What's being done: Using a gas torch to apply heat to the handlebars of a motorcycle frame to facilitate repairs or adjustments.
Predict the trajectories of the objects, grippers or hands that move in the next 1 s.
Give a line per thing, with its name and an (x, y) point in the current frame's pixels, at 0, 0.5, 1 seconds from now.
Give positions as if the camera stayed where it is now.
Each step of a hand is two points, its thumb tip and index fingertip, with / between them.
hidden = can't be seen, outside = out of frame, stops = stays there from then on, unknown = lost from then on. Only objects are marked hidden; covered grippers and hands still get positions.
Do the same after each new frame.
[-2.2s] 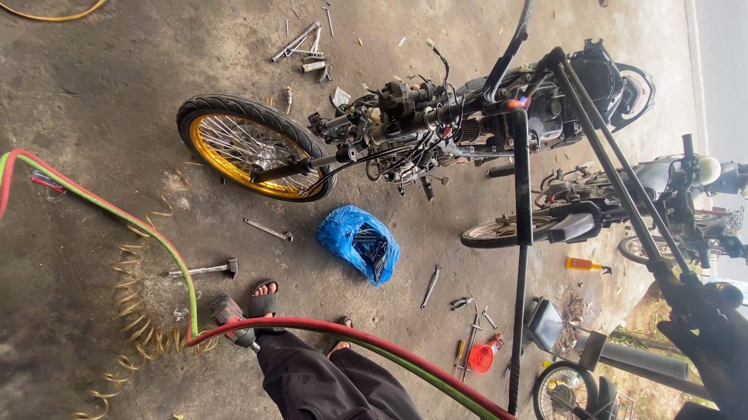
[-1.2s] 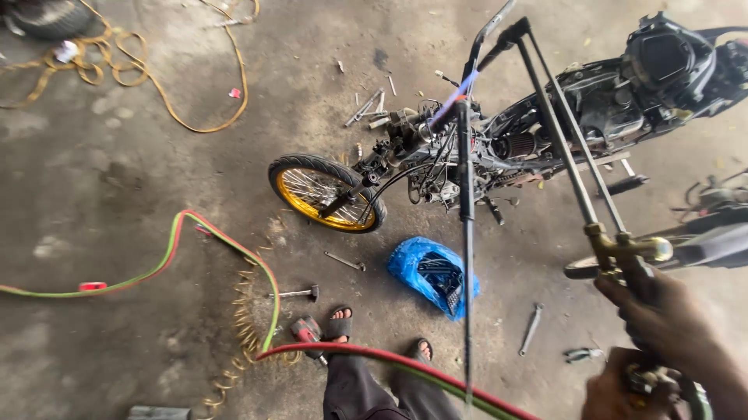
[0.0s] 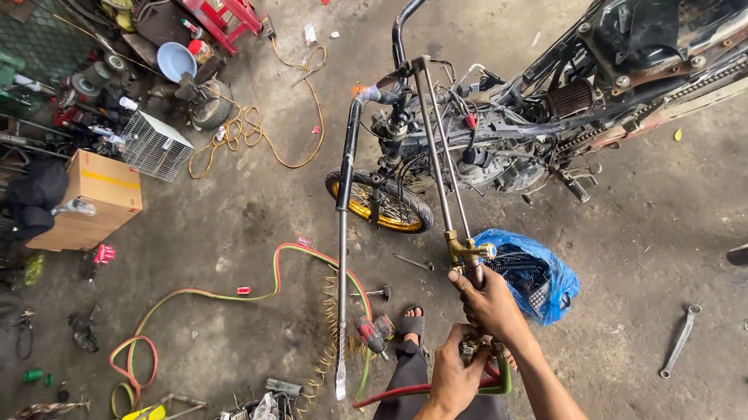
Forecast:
red and green twin gas hose: (345, 274) (354, 259) (357, 252)
left hand: (489, 344)/(480, 338) (440, 350)/(438, 338) (352, 371)/(358, 367)

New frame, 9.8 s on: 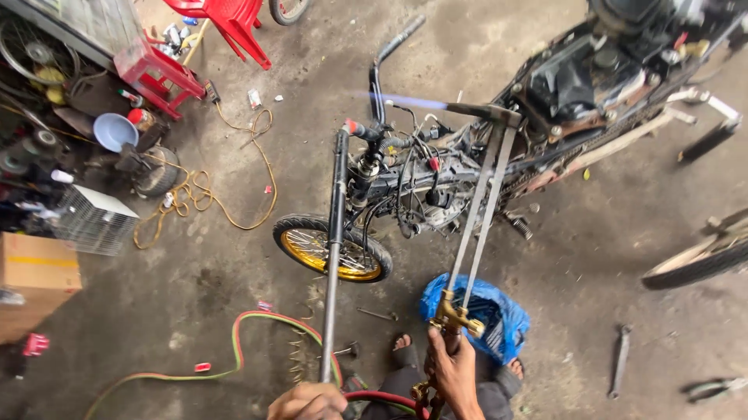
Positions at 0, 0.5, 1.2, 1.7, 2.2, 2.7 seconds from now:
gas torch with brass valves: (470, 257) (625, 280) (540, 333) (598, 367) (650, 372) (662, 323)
long steel pry bar: (328, 338) outside outside (422, 405) (428, 401) (450, 389)
red and green twin gas hose: (298, 324) (249, 382) (214, 410) (222, 403) (238, 405) (250, 399)
black motorcycle handlebar: (374, 134) (265, 223) (274, 235) (283, 226) (292, 231) (304, 221)
left hand: (334, 400)/(338, 412) outside outside outside (453, 419)/(438, 411) (468, 405)/(474, 398)
right hand: (431, 329)/(443, 349) (545, 368)/(529, 354) outside/(476, 400) outside outside (594, 403)/(574, 385)

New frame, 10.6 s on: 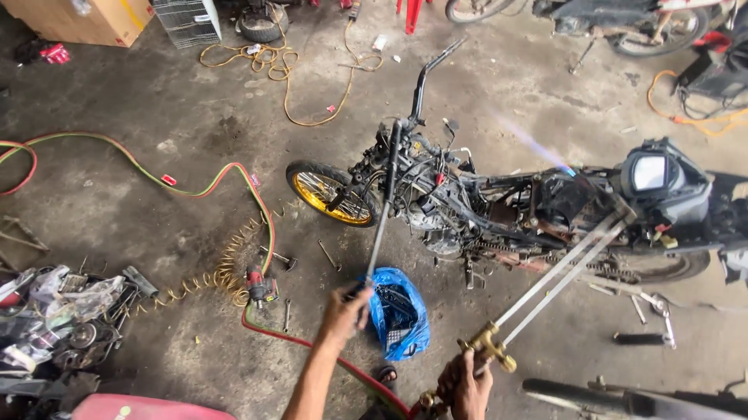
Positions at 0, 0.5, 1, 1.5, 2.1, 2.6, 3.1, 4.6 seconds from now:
gas torch with brass valves: (534, 297) (478, 260) (514, 319) (479, 398) (469, 411) (413, 377) (266, 226) (207, 176)
long steel pry bar: (370, 268) (353, 259) (394, 274) (383, 278) (379, 303) (198, 364) (97, 320) (197, 250)
red and green twin gas hose: (270, 231) (275, 232) (232, 251) (216, 262) (203, 268) (165, 267) (115, 218) (148, 201)
left hand: (371, 292)/(373, 297) (352, 283)/(356, 285) (402, 295)/(405, 309) (391, 298)/(393, 301) (388, 328)/(387, 331) (195, 414)/(213, 395) (115, 360)/(116, 361) (167, 284)/(153, 267)
right hand: (462, 345)/(450, 340) (426, 319)/(424, 338) (438, 383)/(424, 364) outside outside outside (222, 269)/(219, 284) (160, 210)/(159, 242)

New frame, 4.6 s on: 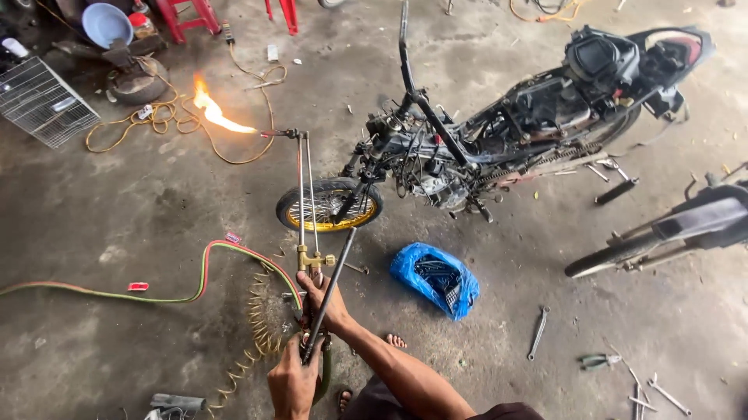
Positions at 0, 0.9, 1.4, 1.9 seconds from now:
gas torch with brass valves: (307, 222) (316, 272) (459, 341) (490, 401)
long steel pry bar: (328, 297) (375, 389) hidden hidden
red and green twin gas hose: (278, 271) (253, 290) (305, 293) (329, 289)
left hand: (323, 343)/(300, 336) (326, 413)/(315, 407) unknown
right hand: (297, 272)/(311, 303) (299, 335)/(314, 354) (412, 376)/(419, 384) (449, 383)/(452, 386)

